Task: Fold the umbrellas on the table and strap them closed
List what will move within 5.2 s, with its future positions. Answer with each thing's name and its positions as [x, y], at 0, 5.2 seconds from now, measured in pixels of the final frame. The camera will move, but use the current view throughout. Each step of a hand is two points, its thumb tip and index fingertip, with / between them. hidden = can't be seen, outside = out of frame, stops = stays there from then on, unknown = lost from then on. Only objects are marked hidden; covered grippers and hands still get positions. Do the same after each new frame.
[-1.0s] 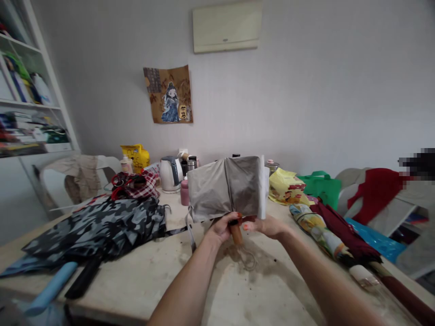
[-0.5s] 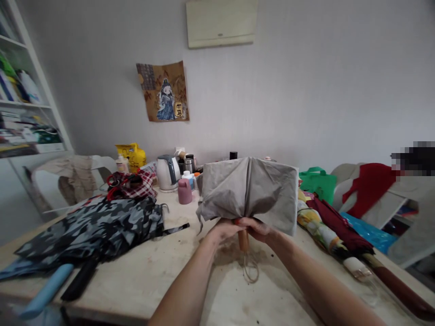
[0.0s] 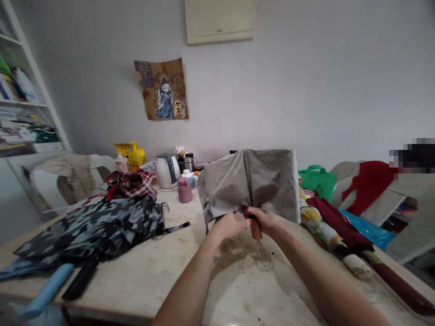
light grey umbrella with wooden handle: [249, 190] [217, 207]
right hand: [244, 210]/[246, 215] [229, 249]/[231, 246]

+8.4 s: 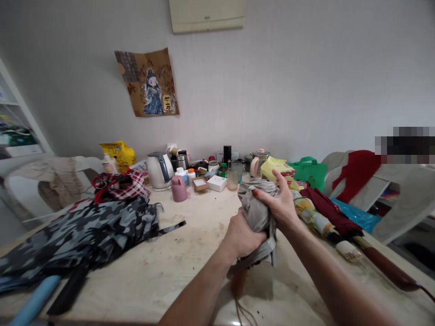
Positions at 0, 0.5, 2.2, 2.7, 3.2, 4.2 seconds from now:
light grey umbrella with wooden handle: [256, 226] [263, 223] [260, 209] [245, 206] [259, 210] [259, 202]
left hand: [267, 232]/[256, 211] [271, 245]/[274, 229] unknown
right hand: [255, 191]/[272, 169] [268, 196]/[285, 158] [277, 186]/[287, 193] [311, 175]/[287, 168] [255, 192]/[282, 166] [256, 189]/[263, 180]

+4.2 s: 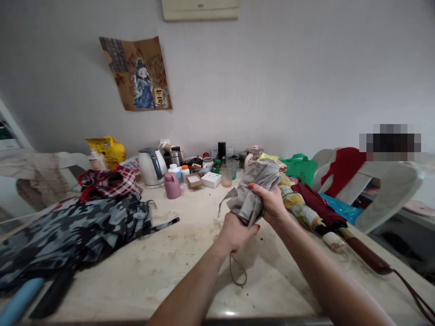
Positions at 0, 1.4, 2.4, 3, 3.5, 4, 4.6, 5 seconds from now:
light grey umbrella with wooden handle: [251, 197] [257, 207] [253, 200] [248, 211] [255, 209] [254, 210] [258, 211] [243, 199]
left hand: [258, 226]/[255, 210] [267, 241]/[261, 225] [247, 228]/[245, 201] [258, 242]/[254, 227] [262, 236]/[256, 229] [264, 237]/[258, 219] [258, 249]/[259, 239] [246, 224]/[245, 214]
right hand: [249, 185]/[256, 176] [256, 199]/[249, 191] [239, 199]/[249, 180] [240, 209]/[241, 192] [243, 198]/[250, 181] [245, 194]/[252, 182] [251, 203]/[249, 194] [244, 188]/[242, 186]

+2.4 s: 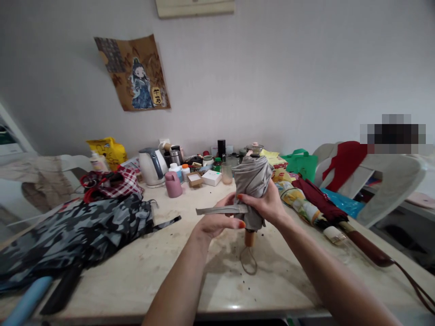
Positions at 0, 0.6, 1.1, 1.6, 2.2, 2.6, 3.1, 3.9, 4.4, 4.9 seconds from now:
light grey umbrella with wooden handle: [252, 197] [248, 208] [254, 206] [254, 207] [257, 207] [243, 196] [233, 194] [255, 201] [276, 235] [238, 200]
left hand: [247, 224]/[245, 198] [258, 238]/[254, 223] [262, 232]/[256, 225] [263, 233]/[258, 216] [258, 244]/[259, 235] [246, 220]/[245, 211] [239, 213]/[238, 210] [250, 225]/[245, 212] [254, 241]/[251, 239] [244, 217]/[245, 207]
right hand: [239, 196]/[248, 177] [239, 205]/[240, 189] [242, 195]/[249, 178] [244, 191]/[251, 178] [250, 199]/[248, 191] [243, 185]/[242, 183] [254, 213]/[249, 210] [258, 244]/[238, 238] [253, 211]/[258, 214] [243, 197]/[257, 201]

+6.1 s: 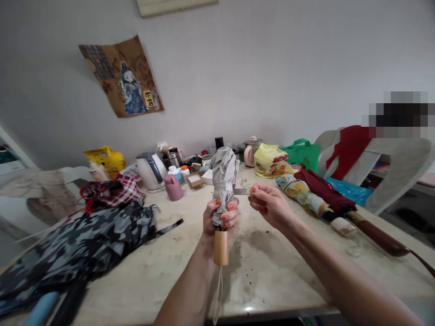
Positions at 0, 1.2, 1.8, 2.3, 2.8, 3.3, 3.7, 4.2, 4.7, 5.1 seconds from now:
light grey umbrella with wooden handle: [224, 197] [239, 199] [236, 197] [262, 188] [281, 195] [287, 202] stops
black and grey camouflage umbrella: [92, 245] [92, 245] [92, 245] [92, 245] [92, 245] [92, 245] [91, 247] [89, 246] hidden [199, 227]
left hand: [222, 201]/[227, 208] [244, 210]/[246, 210] [251, 206]/[243, 197] [250, 209]/[243, 198] [255, 216]/[251, 206] [247, 235]/[244, 213] [69, 311]/[68, 297] [56, 287]/[53, 296] [81, 196]/[72, 179] [174, 180]/[163, 183]
right hand: [251, 189]/[259, 198] [249, 197]/[255, 207] [244, 203]/[241, 207] [262, 199]/[264, 192] [270, 197]/[268, 193] [268, 201]/[271, 204] [259, 205]/[260, 206] [258, 208]/[257, 204] [247, 201]/[243, 198] [236, 229]/[226, 188]

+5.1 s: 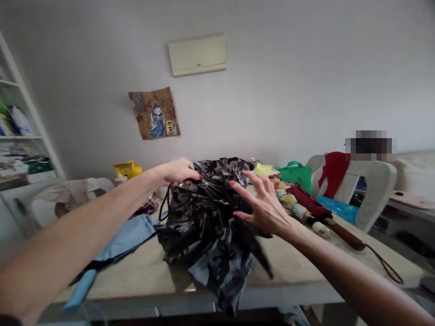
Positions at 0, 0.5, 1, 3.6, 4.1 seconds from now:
black and grey camouflage umbrella: [211, 217] [210, 229] [222, 224] [234, 257] [241, 251]
left hand: [200, 180]/[195, 181] [216, 158]/[205, 161] [221, 144]/[212, 148] [214, 196]/[220, 189] [212, 219]/[219, 193]
right hand: [236, 212]/[231, 184] [260, 177]/[266, 165] [278, 169]/[249, 160] [221, 207]/[220, 204] unknown

